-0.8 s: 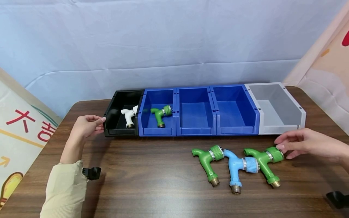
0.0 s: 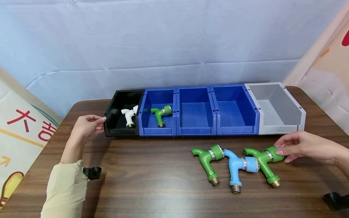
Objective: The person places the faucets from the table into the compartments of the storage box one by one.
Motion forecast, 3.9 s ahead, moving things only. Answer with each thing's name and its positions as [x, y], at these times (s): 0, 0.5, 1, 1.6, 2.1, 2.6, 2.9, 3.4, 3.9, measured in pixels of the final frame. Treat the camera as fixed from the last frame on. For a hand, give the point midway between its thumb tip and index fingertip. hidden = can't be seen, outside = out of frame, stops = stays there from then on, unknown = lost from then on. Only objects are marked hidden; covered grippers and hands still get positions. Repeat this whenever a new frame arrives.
green plastic faucet: [264, 160] [264, 160] [263, 160] [264, 160] [264, 159] [264, 158] [264, 158] [265, 156] [267, 152]

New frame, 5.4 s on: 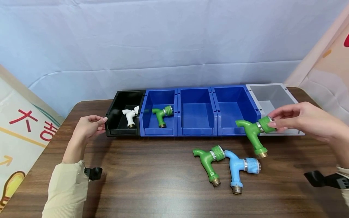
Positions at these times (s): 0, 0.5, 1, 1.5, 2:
green plastic faucet: [253, 131] [245, 127] [238, 125] [231, 122] [219, 115]
right hand: [272, 119] [265, 115] [258, 115] [249, 110] [237, 104]

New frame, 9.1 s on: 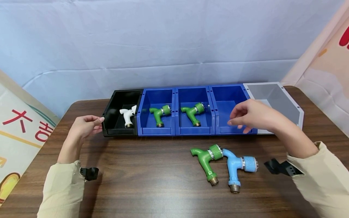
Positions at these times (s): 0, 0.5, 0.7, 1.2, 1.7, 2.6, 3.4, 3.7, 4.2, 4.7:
right hand: [232, 122] [240, 131] [243, 136] [249, 146] [253, 154] [256, 163] [258, 163] [257, 162] [255, 159] [254, 153]

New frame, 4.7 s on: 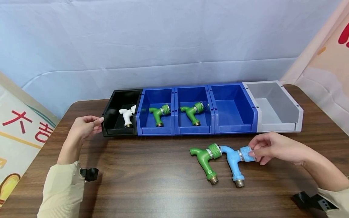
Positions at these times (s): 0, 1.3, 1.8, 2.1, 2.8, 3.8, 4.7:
light blue plastic faucet: [234, 159] [237, 157] [239, 157] [240, 155] [243, 152] [244, 143] [242, 131]
right hand: [254, 152] [254, 149] [256, 147] [258, 145] [260, 141] [262, 131] [261, 119]

